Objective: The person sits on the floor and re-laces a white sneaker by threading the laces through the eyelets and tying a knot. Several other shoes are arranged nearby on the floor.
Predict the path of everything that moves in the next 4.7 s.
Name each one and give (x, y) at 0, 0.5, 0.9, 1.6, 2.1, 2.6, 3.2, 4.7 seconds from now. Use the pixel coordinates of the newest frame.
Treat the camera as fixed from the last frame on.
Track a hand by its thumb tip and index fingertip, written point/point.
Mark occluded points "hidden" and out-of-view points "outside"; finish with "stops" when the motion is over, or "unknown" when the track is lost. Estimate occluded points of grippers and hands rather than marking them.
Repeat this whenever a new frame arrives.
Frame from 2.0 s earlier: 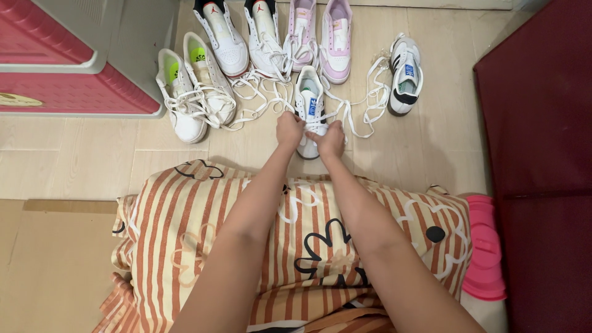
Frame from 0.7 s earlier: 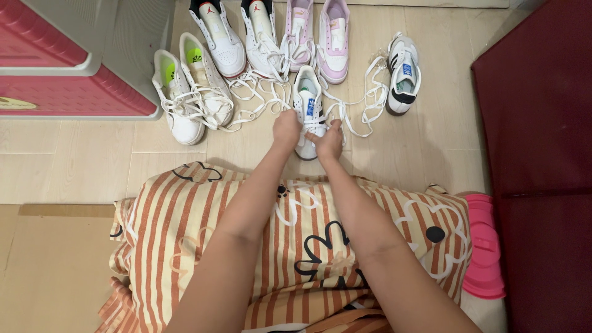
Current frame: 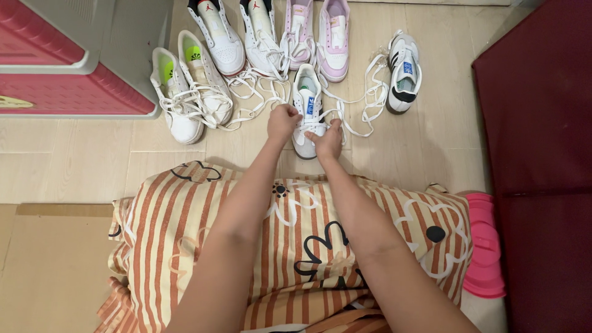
white shoelace: (311, 123) (312, 121) (295, 122) (311, 124) (312, 124) (294, 120) (313, 121) (298, 122)
left hand: (300, 118)/(295, 117) (295, 118)/(296, 117) (268, 114)/(267, 115) (299, 118)/(297, 116) (294, 121)/(293, 118) (263, 110)/(255, 112) (299, 116)/(294, 116) (278, 109)/(281, 111)

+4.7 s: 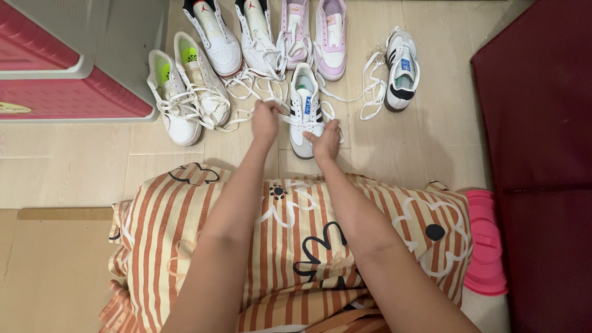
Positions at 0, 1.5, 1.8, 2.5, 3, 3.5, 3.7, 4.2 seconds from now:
white shoelace: (296, 121) (293, 129) (292, 127) (308, 123) (309, 124) (301, 119) stops
left hand: (276, 109)/(279, 111) (276, 123)/(266, 124) (270, 122)/(266, 113) (296, 123)/(294, 118) (298, 118)/(302, 119) (290, 118)/(292, 115) (290, 121)/(292, 120) (292, 122)/(294, 120)
right hand: (305, 135)/(327, 126) (306, 135)/(328, 127) (306, 134)/(328, 126) (318, 125)/(319, 116) (319, 117)/(322, 115) (301, 128)/(304, 124) stops

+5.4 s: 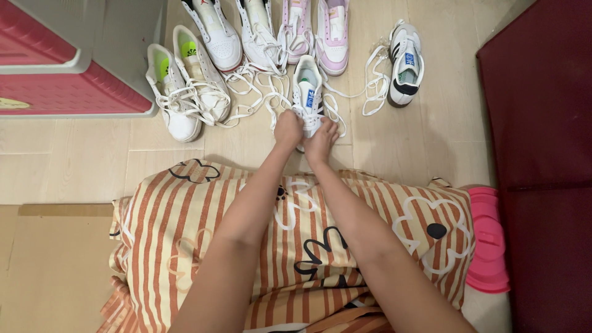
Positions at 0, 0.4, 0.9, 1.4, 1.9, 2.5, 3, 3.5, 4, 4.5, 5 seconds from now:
left hand: (299, 119)/(294, 120) (298, 119)/(293, 120) (296, 117)/(293, 119) (301, 118)/(300, 125) (296, 119)/(291, 120) (297, 118)/(292, 121) (295, 116)/(290, 116) (290, 119)/(288, 118) (296, 118)/(292, 117) (275, 112)/(269, 117) (295, 119)/(294, 117)
right hand: (303, 136)/(323, 118) (304, 134)/(319, 116) (297, 133)/(321, 114) (296, 136)/(321, 115) (293, 136)/(321, 115) (295, 136)/(320, 116) (293, 134)/(322, 110) (294, 133)/(318, 103) stops

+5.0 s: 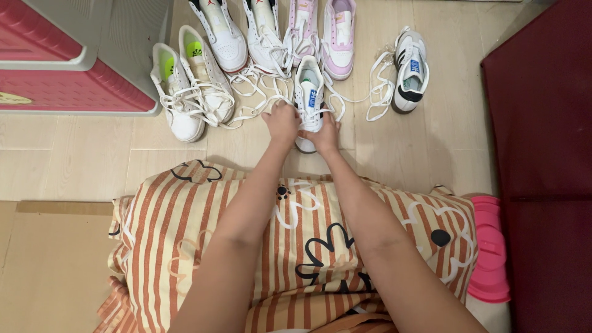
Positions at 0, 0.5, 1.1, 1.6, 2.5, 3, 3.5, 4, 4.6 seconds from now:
white shoelace: (311, 114) (299, 118) (296, 117) (310, 115) (287, 118) (280, 116) (300, 118) (295, 117) (291, 127)
left hand: (297, 121)/(296, 119) (281, 115)/(276, 115) (279, 111)/(278, 109) (297, 122)/(297, 119) (244, 110)/(237, 111) (239, 98)/(234, 99) (295, 118)/(297, 117) (289, 120)/(287, 119) (294, 132)/(289, 131)

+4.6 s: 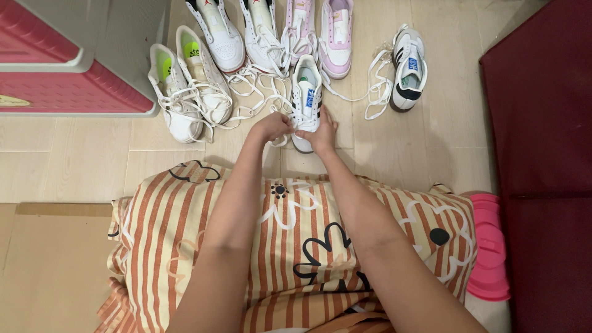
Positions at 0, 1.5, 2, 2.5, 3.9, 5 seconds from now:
white shoelace: (290, 127) (308, 122) stops
left hand: (293, 132)/(288, 131) (289, 106)/(300, 94) stops
right hand: (297, 135)/(324, 106) (309, 121)/(315, 124) (309, 120)/(312, 126) (309, 120)/(311, 125) (315, 123)/(319, 122) (314, 123)/(317, 120)

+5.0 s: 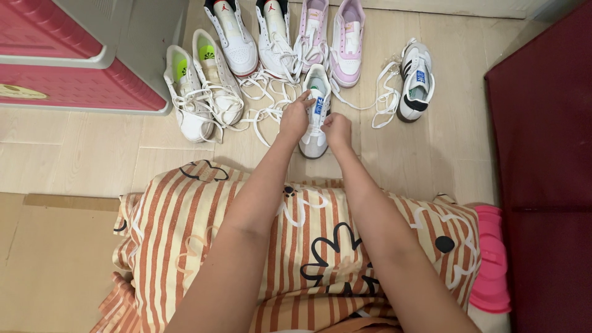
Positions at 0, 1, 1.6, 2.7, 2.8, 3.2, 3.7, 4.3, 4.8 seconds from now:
white shoelace: (319, 128) (319, 128) (330, 128) (325, 127) (328, 128) (336, 127) (324, 128) (335, 129) (332, 131)
right hand: (323, 128)/(326, 125) (323, 129)/(327, 125) (344, 122)/(341, 126) (332, 124)/(339, 124) (341, 121)/(347, 123) (359, 123)/(365, 124) (327, 128)/(328, 127) (358, 129)/(359, 127) (340, 120)/(344, 116)

